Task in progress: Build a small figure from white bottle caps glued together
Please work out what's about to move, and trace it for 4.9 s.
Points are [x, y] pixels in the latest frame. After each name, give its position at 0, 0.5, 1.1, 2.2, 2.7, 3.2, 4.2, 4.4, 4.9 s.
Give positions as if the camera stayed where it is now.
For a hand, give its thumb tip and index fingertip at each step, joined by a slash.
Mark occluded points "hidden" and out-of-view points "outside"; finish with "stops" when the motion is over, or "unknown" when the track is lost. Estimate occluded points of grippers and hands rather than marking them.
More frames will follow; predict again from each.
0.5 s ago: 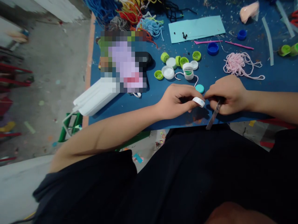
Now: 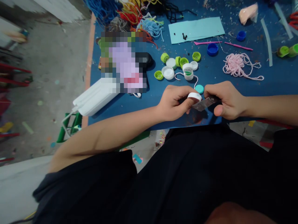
white bottle cap: [195, 97] [196, 99] [200, 104] [199, 101] [198, 101] [201, 109] [189, 85] [188, 84] [193, 88]
small metal knife: [206, 103] [200, 106] [202, 111] [221, 116] [205, 122] [208, 112] [214, 89] [214, 96] [219, 75]
left hand: [199, 96]/[197, 103] [202, 104]/[198, 103] [201, 106]/[200, 106] [198, 102]/[198, 104] [197, 104]/[193, 109] [201, 110]/[199, 113] [198, 84]/[190, 93] [198, 81]/[189, 94] [201, 85]/[185, 98]
right hand: [215, 113]/[213, 104] [207, 109]/[206, 106] [209, 114]/[205, 108] [208, 104]/[204, 94] [202, 107]/[208, 103] [206, 105]/[208, 108] [205, 89]/[203, 91] [202, 97]/[203, 94] [199, 95]/[195, 83]

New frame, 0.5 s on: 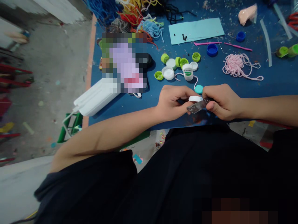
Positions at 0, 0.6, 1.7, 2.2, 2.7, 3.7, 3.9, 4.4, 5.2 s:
white bottle cap: [196, 99] [199, 104] [199, 101] [198, 101] [200, 109] [189, 85] [188, 85] [193, 88] [201, 83]
small metal knife: [199, 106] [202, 111] [220, 116] [205, 122] [208, 112] [214, 89] [214, 96] [218, 75] [216, 84]
left hand: [201, 104]/[197, 104] [201, 106]/[199, 106] [198, 102]/[197, 104] [197, 104]/[193, 109] [200, 110]/[199, 113] [197, 84]/[190, 93] [197, 81]/[189, 94] [201, 85]/[185, 98] [200, 90]/[196, 93]
right hand: [207, 109]/[206, 106] [208, 114]/[205, 108] [208, 104]/[204, 94] [202, 107]/[208, 103] [206, 105]/[207, 108] [205, 89]/[203, 91] [201, 97]/[203, 94] [199, 95]/[195, 83] [198, 92]/[198, 83]

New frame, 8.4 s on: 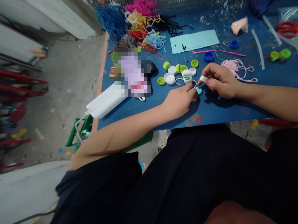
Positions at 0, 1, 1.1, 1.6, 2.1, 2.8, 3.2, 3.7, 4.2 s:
left hand: [190, 97]/[194, 98] [190, 97]/[192, 101] [190, 98]/[191, 101] [160, 86]/[147, 83] [85, 21]/[78, 32] [126, 57]/[128, 59] [134, 66]/[122, 43] [133, 85]/[124, 41] [143, 91]/[126, 44]
right hand: [200, 82]/[203, 81] [201, 81]/[202, 81] [201, 81]/[202, 81] [203, 79]/[204, 78] [203, 78]/[205, 77] [203, 79]/[205, 78] [203, 79]/[204, 78] [203, 78]/[205, 77] [204, 77]/[205, 76]

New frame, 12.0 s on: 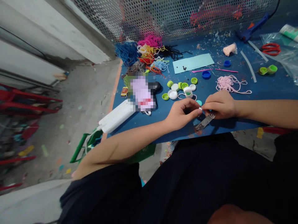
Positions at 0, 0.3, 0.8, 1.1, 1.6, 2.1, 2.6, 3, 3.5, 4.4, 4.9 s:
white bottle cap: [200, 110] [201, 112] [201, 115] [201, 120] stops
small metal knife: [205, 122] [205, 124] [208, 82] [207, 74] [208, 82] [207, 82] stops
white bottle-cap figure with yarn: [188, 92] [188, 92] [188, 92] [188, 92] [188, 92] [196, 96] [195, 99] [193, 99] [195, 101] [196, 106] [195, 107]
left hand: [203, 112]/[198, 111] [205, 116]/[199, 112] [201, 117]/[203, 112] [200, 122]/[208, 121] [186, 92]/[188, 86] [188, 100]/[184, 94] [193, 107]/[189, 99] [193, 104]/[188, 94] [195, 108]/[192, 96] [199, 114]/[197, 103] [199, 117]/[196, 104]
right hand: [202, 111]/[202, 110] [203, 112]/[204, 111] [204, 87]/[208, 86] [206, 88]/[209, 71] [207, 89]/[204, 75] [198, 108]/[196, 89] [200, 106]/[196, 97] [201, 104]/[195, 93] [199, 108]/[197, 98] [199, 110]/[198, 104] [200, 112]/[197, 105]

